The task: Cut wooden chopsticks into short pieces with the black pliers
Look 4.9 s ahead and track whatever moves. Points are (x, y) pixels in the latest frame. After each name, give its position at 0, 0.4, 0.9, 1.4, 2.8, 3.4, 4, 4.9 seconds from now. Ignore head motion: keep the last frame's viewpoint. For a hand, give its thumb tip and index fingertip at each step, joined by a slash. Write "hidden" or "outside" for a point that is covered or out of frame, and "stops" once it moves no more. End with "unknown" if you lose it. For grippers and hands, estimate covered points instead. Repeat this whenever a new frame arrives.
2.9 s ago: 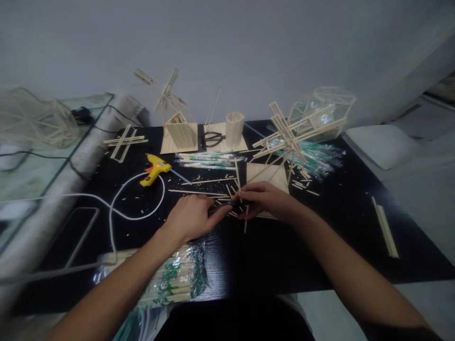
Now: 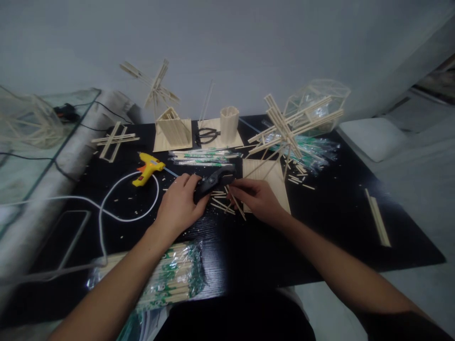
black pliers: (210, 184) (211, 184) (211, 184) (210, 185) (211, 185) (196, 174) (206, 186) (197, 176)
wooden chopstick section: (235, 202) (239, 202) (240, 201) (240, 200) (238, 197) (232, 195) (233, 212) (230, 184)
left hand: (206, 192)/(202, 184) (206, 194)/(201, 186) (204, 193)/(199, 188) (204, 194)/(199, 189) (203, 195)/(199, 192) (205, 181)/(202, 188) (215, 194)/(213, 191) (210, 186)/(205, 191)
right hand: (228, 189)/(225, 191) (231, 189)/(226, 190) (231, 188)/(226, 190) (231, 188)/(226, 188) (230, 190)/(227, 187) (230, 191)/(223, 180) (222, 203)/(219, 196) (231, 188)/(225, 181)

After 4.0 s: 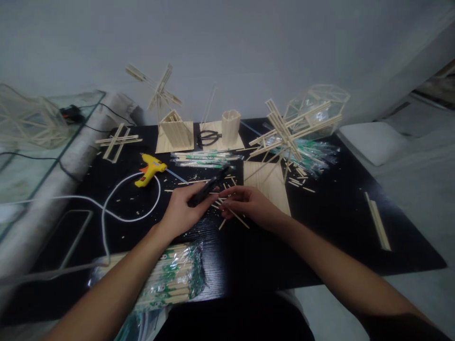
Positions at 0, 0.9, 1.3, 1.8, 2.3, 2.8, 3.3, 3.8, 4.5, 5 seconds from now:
black pliers: (208, 188) (198, 177) (219, 193) (220, 196) (227, 210) (228, 212) (228, 214) (231, 221) (214, 195) (205, 179)
wooden chopstick section: (234, 213) (232, 186) (231, 190) (236, 183) (233, 185) (230, 187) (231, 188) (230, 188) (233, 190) (233, 186)
left hand: (217, 196)/(215, 192) (212, 187)/(207, 192) (224, 203)/(219, 206) (226, 211)/(224, 201) (228, 219)/(232, 203) (227, 221)/(231, 207) (222, 218)/(231, 208) (213, 222)/(233, 212) (215, 202)/(217, 193) (204, 188)/(201, 178)
right hand: (223, 204)/(220, 197) (233, 190)/(227, 182) (232, 188)/(227, 185) (233, 189)/(233, 185) (228, 191)/(230, 191) (226, 195)/(228, 198) (226, 195)/(227, 196) (227, 198)/(226, 198) (229, 194)/(235, 196) (232, 190)/(233, 193)

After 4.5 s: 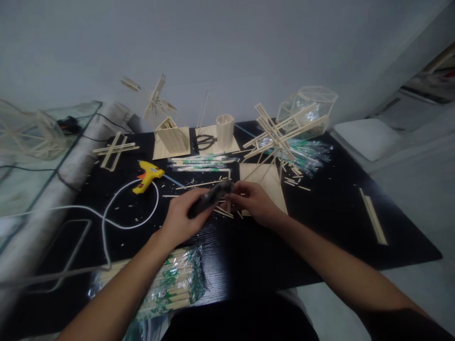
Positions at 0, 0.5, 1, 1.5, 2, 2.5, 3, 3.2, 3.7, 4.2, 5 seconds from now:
black pliers: (210, 198) (202, 183) (214, 192) (214, 194) (213, 195) (213, 194) (212, 194) (209, 194) (208, 196) (207, 197) (195, 172)
left hand: (211, 205)/(214, 196) (200, 192)/(198, 182) (207, 203)/(206, 197) (206, 206)/(203, 204) (198, 209)/(201, 205) (216, 203)/(202, 205) (212, 198)/(199, 206) (210, 195)/(199, 209) (211, 194)/(198, 211) (209, 194)/(197, 212) (192, 179)/(191, 184)
right hand: (225, 197)/(231, 199) (228, 193)/(230, 196) (233, 189)/(234, 197) (231, 190)/(231, 198) (230, 191)/(231, 197) (231, 189)/(231, 196) (229, 192)/(232, 199) (228, 194)/(230, 198) (227, 197)/(229, 198) (224, 200)/(230, 198) (226, 196)/(228, 195)

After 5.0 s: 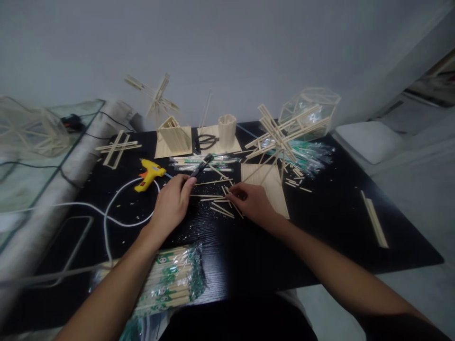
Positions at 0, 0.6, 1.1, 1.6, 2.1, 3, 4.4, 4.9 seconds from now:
black pliers: (197, 171) (203, 189) (211, 188) (212, 189) (213, 191) (214, 202) (207, 194) (208, 185)
wooden chopstick section: (226, 190) (226, 187) (226, 183) (226, 184) (225, 186) (235, 202) (295, 181) hidden
left hand: (193, 179)/(193, 184) (205, 186)/(196, 202) (213, 192)/(203, 200) (213, 194)/(203, 200) (211, 195)/(204, 204) (219, 204)/(204, 215) (211, 193)/(198, 209) (209, 189)/(196, 206)
right hand: (227, 196)/(229, 195) (221, 204)/(228, 198) (228, 191)/(226, 196) (227, 192)/(233, 206) (230, 195)/(230, 206) (232, 188)/(226, 196) (293, 170)/(297, 174) (252, 192)/(252, 190)

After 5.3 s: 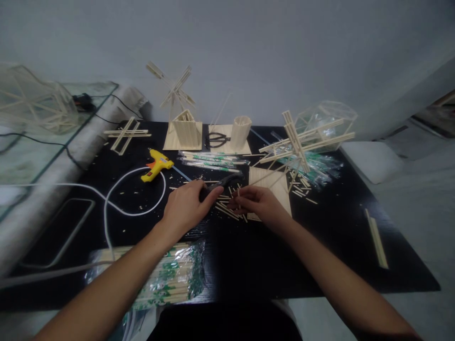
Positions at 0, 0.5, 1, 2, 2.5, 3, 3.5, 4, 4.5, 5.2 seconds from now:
black pliers: (217, 187) (222, 190) (223, 189) (223, 191) (217, 185) (211, 187) (210, 187) (209, 186) (224, 195) (197, 175)
long wooden chopstick: (215, 196) (215, 196) (215, 196) (215, 196) (215, 196) (215, 196) (215, 196) (215, 198) (235, 200) (251, 233)
left hand: (220, 188)/(205, 197) (225, 195)/(210, 194) (225, 196)/(210, 195) (225, 196)/(209, 199) (219, 187)/(204, 202) (209, 196)/(206, 197) (207, 194)/(205, 194) (203, 192)/(201, 191) (218, 200)/(221, 198) (218, 192)/(213, 189)
right hand: (234, 199)/(234, 197) (236, 200)/(234, 196) (238, 199)/(235, 198) (238, 200)/(234, 200) (238, 198)/(233, 192) (237, 197)/(239, 192) (232, 202)/(233, 196) (234, 201)/(232, 200) (238, 194)/(237, 196) (241, 192)/(233, 199)

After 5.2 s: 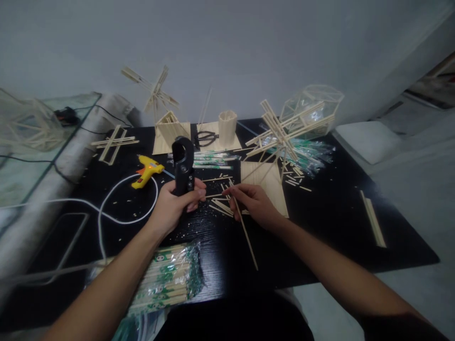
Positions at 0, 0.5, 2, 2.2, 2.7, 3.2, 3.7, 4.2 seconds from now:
black pliers: (183, 176) (177, 175) (187, 184) (187, 185) (193, 184) (210, 190) (217, 196) (218, 196)
long wooden chopstick: (245, 228) (246, 233) (222, 221) (221, 224) (220, 226) (234, 228) (233, 228) (228, 228)
left hand: (206, 191)/(202, 188) (202, 193)/(199, 188) (207, 212)/(208, 204) (208, 216)/(208, 205) (210, 218)/(211, 208) (214, 224)/(218, 212) (214, 227)/(224, 215) (212, 227)/(225, 214)
right hand: (230, 189)/(224, 196) (227, 192)/(221, 201) (224, 226)/(217, 218) (224, 229)/(216, 220) (222, 231)/(214, 222) (219, 230)/(216, 228) (214, 237)/(213, 233) (213, 237)/(211, 233)

